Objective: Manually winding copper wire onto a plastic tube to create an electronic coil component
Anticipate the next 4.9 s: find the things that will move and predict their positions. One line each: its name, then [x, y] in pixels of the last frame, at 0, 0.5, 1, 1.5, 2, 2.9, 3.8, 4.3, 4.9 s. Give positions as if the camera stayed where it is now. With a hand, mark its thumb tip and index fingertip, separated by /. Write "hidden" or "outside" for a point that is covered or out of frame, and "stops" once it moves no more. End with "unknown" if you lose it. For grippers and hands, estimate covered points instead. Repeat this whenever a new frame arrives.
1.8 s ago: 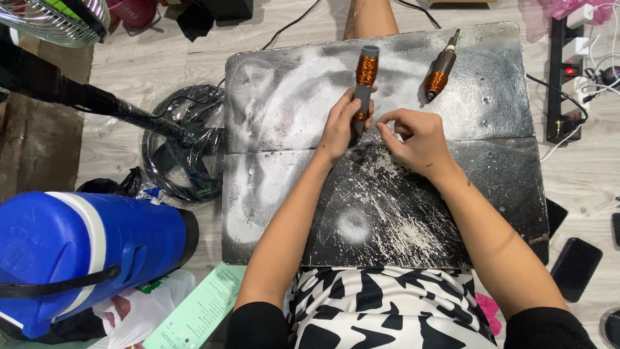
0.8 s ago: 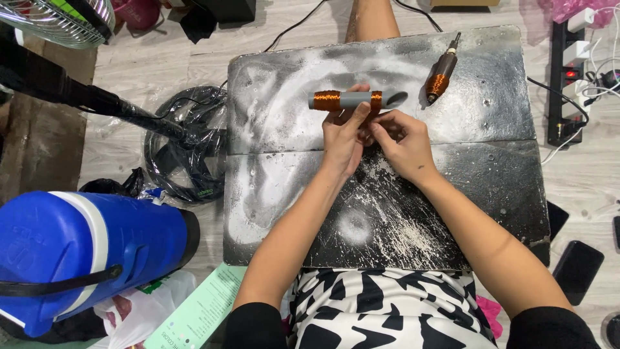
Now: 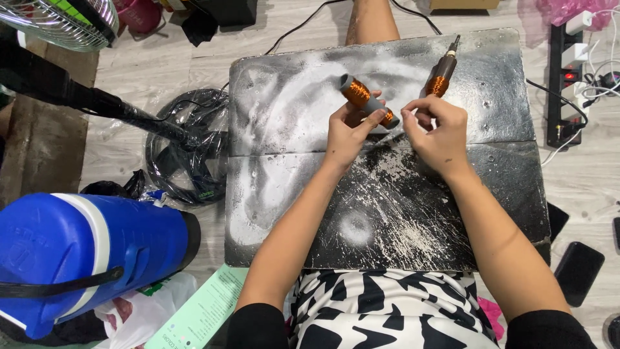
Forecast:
grey plastic tube with copper windings: [370, 103] [367, 104] [378, 104] [395, 100] [391, 103] [371, 115] [372, 150] [350, 121] [368, 143]
left hand: [384, 111]/[378, 94] [379, 111]/[366, 98] [388, 121]/[373, 92] [357, 140]/[371, 114] [365, 122]/[388, 90] [356, 108]/[356, 116] [354, 153]/[358, 141] [335, 126]/[336, 126] [353, 141]/[356, 134]
right hand: [404, 110]/[405, 112] [382, 120]/[381, 123] [390, 112]/[404, 89] [413, 97]/[421, 87] [408, 102]/[417, 91] [384, 118]/[400, 98] [398, 125]/[397, 122] [382, 140]/[378, 135] [394, 123]/[392, 120]

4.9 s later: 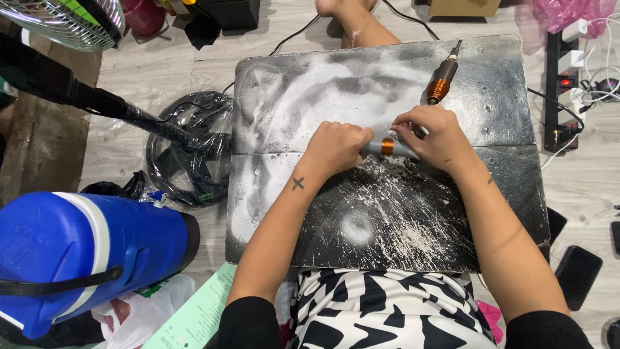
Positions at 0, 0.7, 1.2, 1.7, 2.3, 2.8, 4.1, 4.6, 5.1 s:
grey plastic tube with copper windings: [371, 146] [358, 125] [371, 139] [376, 151] [360, 127] [363, 128] [231, 85] [236, 91] [319, 114]
black rotary tool wrapped in copper wire: [443, 80] [443, 80] [443, 80] [443, 80] [443, 80] [443, 80] [471, 87] [478, 85] [483, 85]
left hand: [356, 144]/[359, 137] [349, 134]/[345, 129] [357, 140]/[361, 135] [359, 157]/[363, 146] [356, 137]/[346, 133] [385, 133]/[353, 139] [247, 68]/[240, 97] [262, 78]/[246, 105] [341, 120]/[312, 121]
right hand: [397, 126]/[395, 123] [387, 144]/[383, 141] [402, 130]/[401, 125] [398, 128]/[399, 127] [386, 139]/[384, 137] [388, 134]/[386, 128] [478, 94]/[480, 75] [487, 96]/[485, 62] [375, 144]/[375, 108]

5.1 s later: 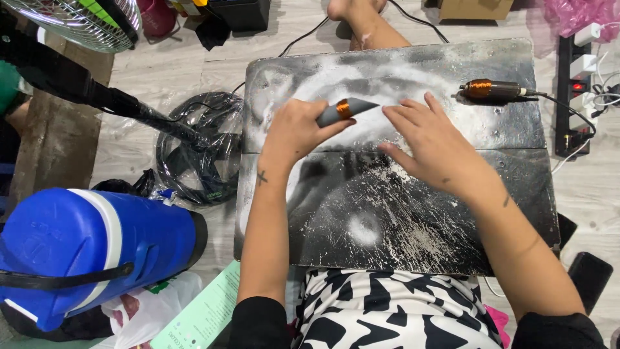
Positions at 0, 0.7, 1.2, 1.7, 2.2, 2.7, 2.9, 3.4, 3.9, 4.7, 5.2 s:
grey plastic tube with copper windings: [327, 116] [372, 151] [353, 123] [368, 144] [371, 150] [351, 126] [363, 140] [379, 155] [352, 122] [374, 148] [377, 158]
left hand: [349, 122]/[321, 123] [385, 165]/[362, 153] [372, 137]/[343, 130] [379, 161]/[356, 151] [384, 167]/[359, 151] [373, 141]/[344, 140] [381, 154]/[354, 156] [385, 169]/[372, 155] [367, 134]/[347, 138] [379, 163]/[366, 164] [381, 171]/[368, 159]
right hand: [382, 146]/[383, 111] [399, 124]/[396, 122] [386, 145]/[384, 144] [392, 139]/[388, 132] [391, 131]/[391, 131] [388, 141]/[383, 139] [395, 137]/[387, 133] [404, 124]/[403, 125] [386, 141]/[382, 137] [402, 135]/[394, 126] [402, 128]/[401, 127]

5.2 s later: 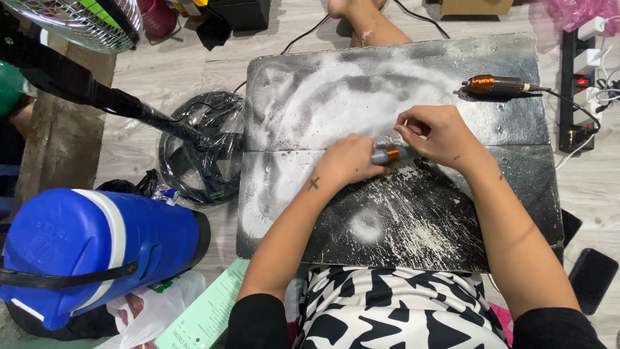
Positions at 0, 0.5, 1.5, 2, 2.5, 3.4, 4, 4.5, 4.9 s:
grey plastic tube with copper windings: [377, 156] [355, 127] [341, 105] [340, 107] [303, 94] [302, 102] [344, 121] [369, 150] [375, 153]
left hand: [381, 169]/[368, 157] [379, 143]/[348, 145] [367, 101]/[335, 130] [367, 103]/[333, 130] [324, 86]/[307, 112] [327, 102]/[303, 122] [364, 127]/[338, 141] [385, 161]/[359, 165] [385, 167]/[367, 156]
right hand: [402, 126]/[400, 124] [388, 141]/[386, 138] [413, 107]/[421, 63] [404, 111]/[402, 90] [426, 94]/[417, 87] [402, 112]/[431, 70] [381, 128]/[387, 121] [392, 140]/[386, 134] [395, 134]/[396, 132]

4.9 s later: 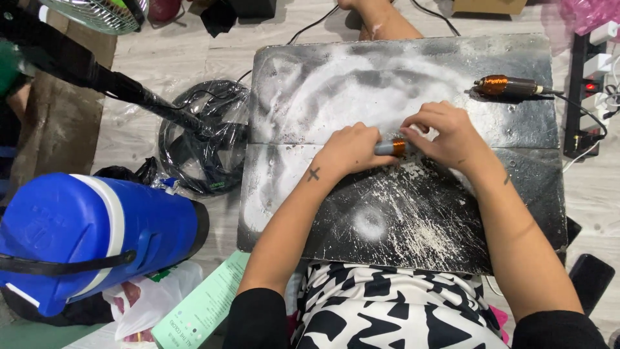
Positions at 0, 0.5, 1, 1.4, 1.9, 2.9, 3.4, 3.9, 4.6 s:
grey plastic tube with copper windings: [383, 148] [369, 119] [379, 153] [375, 139] [363, 125] [362, 127] [380, 163] [368, 121] [378, 153]
left hand: [392, 162]/[374, 151] [394, 138]/[360, 140] [385, 167]/[376, 163] [376, 151]/[368, 143] [370, 140]/[362, 143] [372, 143]/[355, 148] [383, 177]/[371, 173] [373, 133]/[364, 136] [379, 168]/[368, 166]
right hand: [405, 129]/[406, 127] [392, 135]/[392, 134] [409, 123]/[406, 120] [396, 135]/[396, 135] [396, 137]/[391, 133] [391, 146]/[390, 146] [404, 135]/[402, 133] [397, 140]/[393, 138] [402, 132]/[402, 133]

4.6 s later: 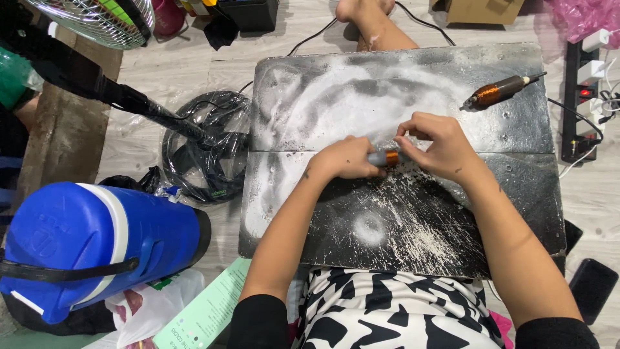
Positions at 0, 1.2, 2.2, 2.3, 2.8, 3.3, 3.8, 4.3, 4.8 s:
grey plastic tube with copper windings: [376, 158] [362, 130] [379, 144] [376, 137] [372, 149] [374, 149] [362, 150] [378, 163] [360, 128]
left hand: [377, 172]/[367, 170] [371, 143]/[362, 144] [385, 159]/[374, 156] [385, 152]/[374, 146] [387, 168]/[366, 169] [376, 162]/[365, 163] [372, 170]/[356, 172] [381, 180]/[366, 177] [371, 142]/[355, 149]
right hand: [399, 137]/[398, 137] [390, 153]/[390, 153] [397, 145]/[394, 143] [396, 146]/[394, 143] [400, 141]/[393, 138] [393, 147]/[390, 146] [391, 143]/[385, 140] [400, 139]/[396, 139] [389, 153]/[388, 153]

